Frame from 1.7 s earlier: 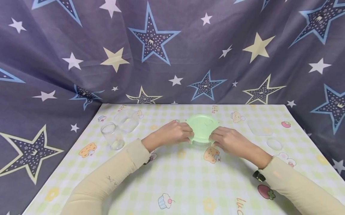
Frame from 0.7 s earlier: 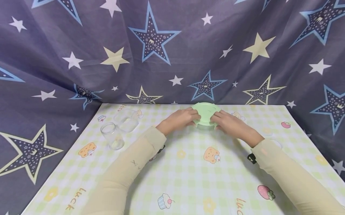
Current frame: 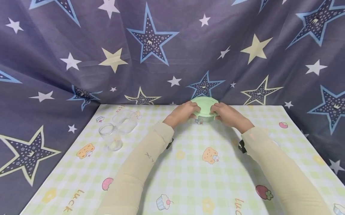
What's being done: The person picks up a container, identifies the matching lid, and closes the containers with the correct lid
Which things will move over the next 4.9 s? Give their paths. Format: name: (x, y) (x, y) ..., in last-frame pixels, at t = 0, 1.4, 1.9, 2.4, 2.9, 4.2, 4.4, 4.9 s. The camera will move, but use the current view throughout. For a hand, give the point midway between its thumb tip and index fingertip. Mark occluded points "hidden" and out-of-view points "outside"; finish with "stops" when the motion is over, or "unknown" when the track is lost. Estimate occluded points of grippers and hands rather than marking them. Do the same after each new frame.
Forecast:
left hand: (193, 115) (176, 115) (154, 113) (131, 114) (116, 122) (108, 132) stops

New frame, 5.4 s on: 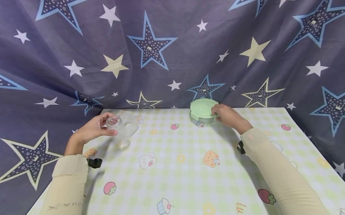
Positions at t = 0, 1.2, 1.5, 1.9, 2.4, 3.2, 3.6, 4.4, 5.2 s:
clear cylindrical jar: (119, 133) (148, 121) (156, 120) (168, 120) (179, 122) (192, 124) stops
left hand: (114, 126) (146, 114) (152, 113) (164, 115) (176, 117) (189, 119) stops
right hand: (210, 118) (211, 118) (211, 118) (211, 118) (211, 117) (210, 118) (210, 118) (210, 116) (237, 116)

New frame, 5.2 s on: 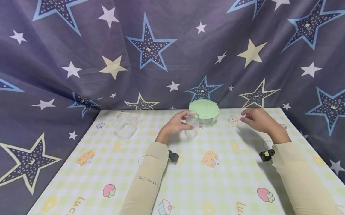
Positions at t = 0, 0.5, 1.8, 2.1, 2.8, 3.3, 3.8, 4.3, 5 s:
small round translucent lid: (274, 146) (274, 146) (273, 146) (273, 145) (252, 125) (234, 117) (214, 111) (204, 108) (197, 107)
left hand: (189, 120) (190, 120) (190, 121) (189, 121) (189, 121) (190, 121) (190, 121) (189, 121) (182, 108)
right hand: (235, 116) (255, 128) (269, 143) (269, 140) (247, 122) (227, 114) (212, 107) (203, 104) (196, 102)

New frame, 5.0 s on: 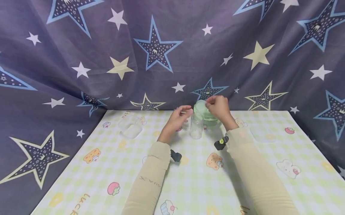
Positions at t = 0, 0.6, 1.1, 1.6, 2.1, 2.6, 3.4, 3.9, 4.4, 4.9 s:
left hand: (187, 109) (188, 101) (189, 103) (188, 103) (188, 103) (188, 105) (189, 109) (184, 113) (187, 121) (191, 121)
right hand: (201, 103) (198, 100) (197, 101) (197, 101) (197, 104) (194, 104) (193, 108) (194, 109) (193, 111) (192, 114)

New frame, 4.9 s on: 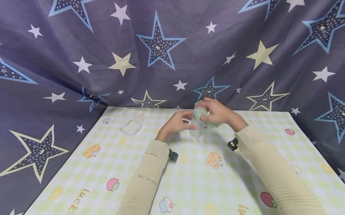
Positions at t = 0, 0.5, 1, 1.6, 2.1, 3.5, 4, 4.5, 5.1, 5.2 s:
right hand: (193, 112) (192, 114) (192, 115) (192, 115) (192, 116) (193, 120) (193, 116) (194, 119) (194, 118) (193, 117)

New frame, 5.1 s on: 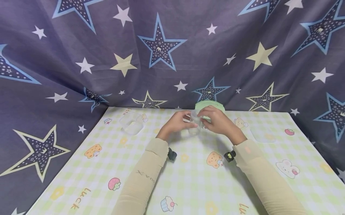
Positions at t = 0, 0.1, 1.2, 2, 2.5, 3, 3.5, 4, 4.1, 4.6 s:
clear cylindrical jar: (195, 123) (193, 122) (186, 109) stops
small round translucent lid: (196, 113) (195, 112) (187, 100) stops
left hand: (192, 120) (191, 119) (183, 107) (176, 108) (160, 108) (144, 112) (129, 116) (124, 121) stops
right hand: (194, 118) (193, 117) (185, 104) (185, 103) unknown

